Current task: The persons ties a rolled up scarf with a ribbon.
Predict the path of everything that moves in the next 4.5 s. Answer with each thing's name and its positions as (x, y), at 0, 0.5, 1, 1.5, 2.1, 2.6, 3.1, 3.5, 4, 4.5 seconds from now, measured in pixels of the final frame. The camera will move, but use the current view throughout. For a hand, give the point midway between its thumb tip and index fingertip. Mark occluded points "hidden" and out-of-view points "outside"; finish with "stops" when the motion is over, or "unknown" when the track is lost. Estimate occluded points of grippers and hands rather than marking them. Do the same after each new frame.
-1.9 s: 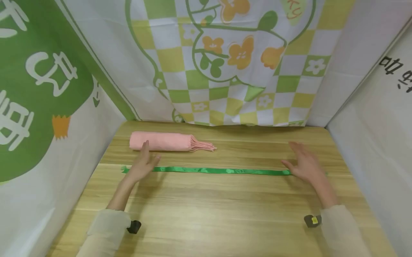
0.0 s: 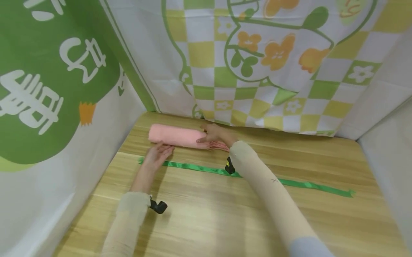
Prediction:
rolled pink scarf with fringe: (181, 136) (179, 138) (176, 133) (171, 128) (173, 129) (183, 129) (192, 134) (204, 138) (224, 145) (241, 161)
left hand: (160, 142) (161, 143) (163, 139) (156, 134) (155, 132) (163, 126) (173, 127) (187, 128) (211, 129) (232, 142)
right hand: (193, 134) (193, 141) (193, 136) (193, 132) (197, 134) (207, 136) (213, 160) (222, 169) (231, 185) (235, 203)

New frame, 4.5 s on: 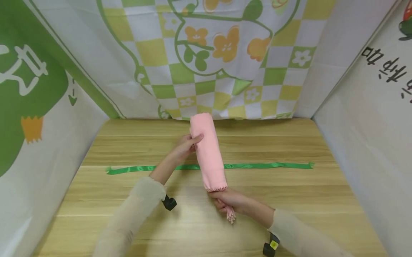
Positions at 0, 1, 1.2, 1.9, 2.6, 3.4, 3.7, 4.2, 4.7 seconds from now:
rolled pink scarf with fringe: (209, 153) (221, 164) stops
green satin ribbon: (227, 166) (227, 166) (227, 166) (227, 166) (227, 166) (209, 165) stops
left hand: (198, 137) (210, 148) (210, 149) (195, 161) (196, 165) (196, 163) (197, 162) (193, 166) (201, 161)
right hand: (206, 194) (211, 200) (211, 201) (225, 213) (233, 165) (233, 163) (234, 158) (236, 157) (230, 161)

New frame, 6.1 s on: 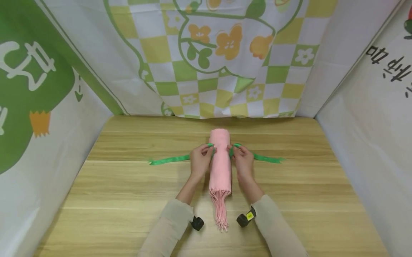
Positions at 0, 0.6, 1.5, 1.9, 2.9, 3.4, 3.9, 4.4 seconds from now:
green satin ribbon: (210, 146) (216, 144) (222, 145) (223, 144) (222, 145) (224, 144) (223, 144) (223, 153)
left hand: (208, 146) (213, 146) stops
right hand: (227, 145) (222, 145) (218, 143) (218, 144) (219, 144) (223, 142) (218, 144) (221, 140)

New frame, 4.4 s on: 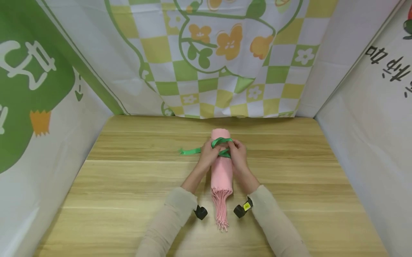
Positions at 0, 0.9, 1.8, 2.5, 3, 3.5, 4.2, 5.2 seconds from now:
left hand: (214, 145) (185, 141) (177, 147) (177, 153) (188, 166) (203, 157) (200, 147) (201, 142)
right hand: (221, 140) (254, 140) (268, 145) (265, 147) (262, 160) (231, 155) (232, 144) (228, 141)

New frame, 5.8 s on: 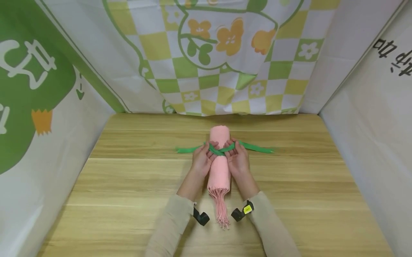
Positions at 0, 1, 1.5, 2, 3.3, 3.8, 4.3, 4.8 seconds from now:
green satin ribbon: (220, 152) (221, 154) (222, 139) stops
left hand: (205, 141) (215, 142) stops
right hand: (229, 139) (221, 138) (217, 137) (216, 138) (223, 135) (224, 136) (223, 146) (222, 144)

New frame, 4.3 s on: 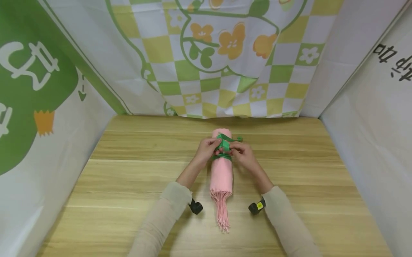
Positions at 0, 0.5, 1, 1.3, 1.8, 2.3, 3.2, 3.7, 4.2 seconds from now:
right hand: (223, 148) (223, 146) (223, 147) (222, 145) (223, 148) (224, 144) (222, 144) (222, 139) (225, 137)

